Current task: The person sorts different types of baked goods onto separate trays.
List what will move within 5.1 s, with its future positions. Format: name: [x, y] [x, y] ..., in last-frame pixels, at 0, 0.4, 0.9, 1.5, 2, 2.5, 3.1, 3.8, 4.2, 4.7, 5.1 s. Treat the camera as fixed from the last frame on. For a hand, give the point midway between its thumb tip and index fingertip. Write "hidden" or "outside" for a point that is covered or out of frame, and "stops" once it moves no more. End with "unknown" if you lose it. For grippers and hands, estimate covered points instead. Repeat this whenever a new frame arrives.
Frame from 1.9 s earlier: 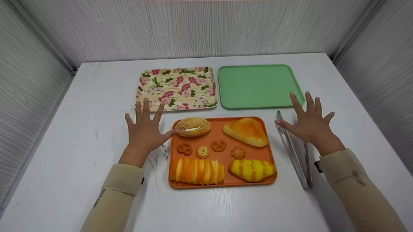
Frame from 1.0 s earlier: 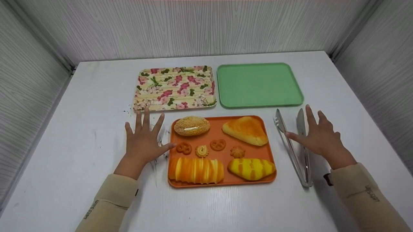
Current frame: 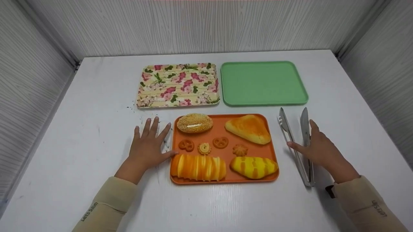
metal tongs: [297, 150] [298, 150] [298, 149] [303, 141] [306, 129] [302, 122] [289, 125] [281, 134] [277, 134] stops
right hand: [297, 128] [296, 129] [296, 130] [300, 126] [303, 115] [297, 111] [284, 116] [271, 128] [268, 130] stops

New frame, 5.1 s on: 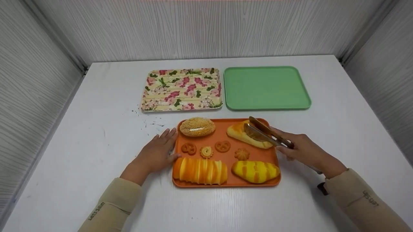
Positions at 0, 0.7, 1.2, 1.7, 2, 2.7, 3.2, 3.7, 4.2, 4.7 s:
metal tongs: [279, 141] [285, 122] [290, 104] [296, 92] [299, 88] [302, 86] [300, 87] [303, 87] [303, 89] [297, 102]
triangular golden bread: [250, 133] [254, 113] [263, 94] [274, 82] [279, 78] [286, 77] stops
right hand: [269, 136] [275, 116] [282, 94] [289, 82] [293, 77] [297, 76] [295, 78] [300, 76] [301, 78] [291, 92]

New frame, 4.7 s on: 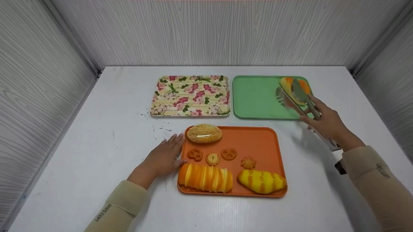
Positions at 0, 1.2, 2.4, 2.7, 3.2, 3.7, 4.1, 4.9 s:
metal tongs: [306, 113] [293, 161] [295, 180] [294, 179] [297, 164] [299, 140] [300, 128] [307, 113]
yellow striped croissant: [262, 181] [262, 181] [262, 181] [261, 181] [264, 163] [268, 137] [272, 123] [284, 105]
right hand: [300, 103] [282, 153] [286, 174] [287, 173] [289, 158] [291, 135] [294, 122] [301, 105]

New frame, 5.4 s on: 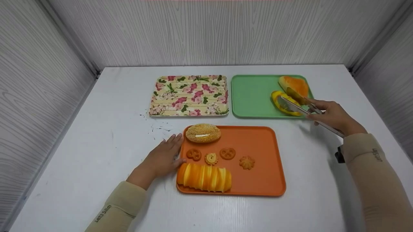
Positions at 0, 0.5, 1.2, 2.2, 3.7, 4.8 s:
metal tongs: [306, 112] [306, 112] [311, 107] [265, 131] [241, 170] [243, 170]
right hand: [302, 104] [303, 104] [306, 97] [259, 124] [233, 164] [233, 166]

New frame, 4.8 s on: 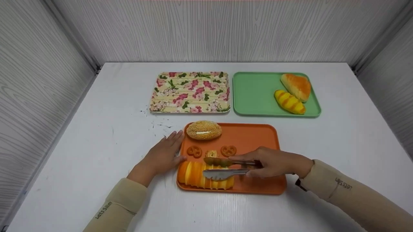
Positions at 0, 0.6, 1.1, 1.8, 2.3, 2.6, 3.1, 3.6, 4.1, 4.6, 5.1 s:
metal tongs: [244, 168] [256, 143] [268, 119] [280, 94] [283, 91] [282, 93] [281, 96] [283, 95] [283, 89] [268, 95] [245, 116]
long ridged orange loaf: [206, 175] [215, 144] [230, 112] [250, 85] [259, 80] [260, 83] stops
right hand: [234, 164] [249, 140] [262, 115] [273, 88] [276, 83] [276, 83] [274, 86] [278, 84] [279, 77] [261, 85] [237, 107]

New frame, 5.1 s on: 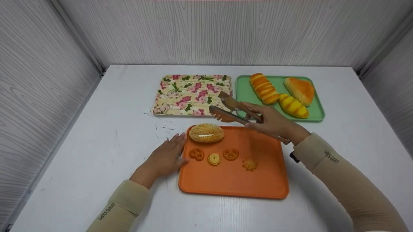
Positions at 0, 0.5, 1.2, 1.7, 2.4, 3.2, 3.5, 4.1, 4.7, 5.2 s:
metal tongs: [248, 120] [241, 130] [240, 137] [240, 135] [259, 116] [274, 116] [276, 117] [278, 118] [282, 112] [281, 115]
oval sesame bun: [206, 133] [206, 133] [207, 133] [206, 130] [229, 102] [249, 102] [251, 104] [253, 105] stops
right hand: [239, 111] [232, 123] [229, 131] [230, 130] [253, 109] [269, 107] [271, 108] [273, 109] [277, 102] [275, 106]

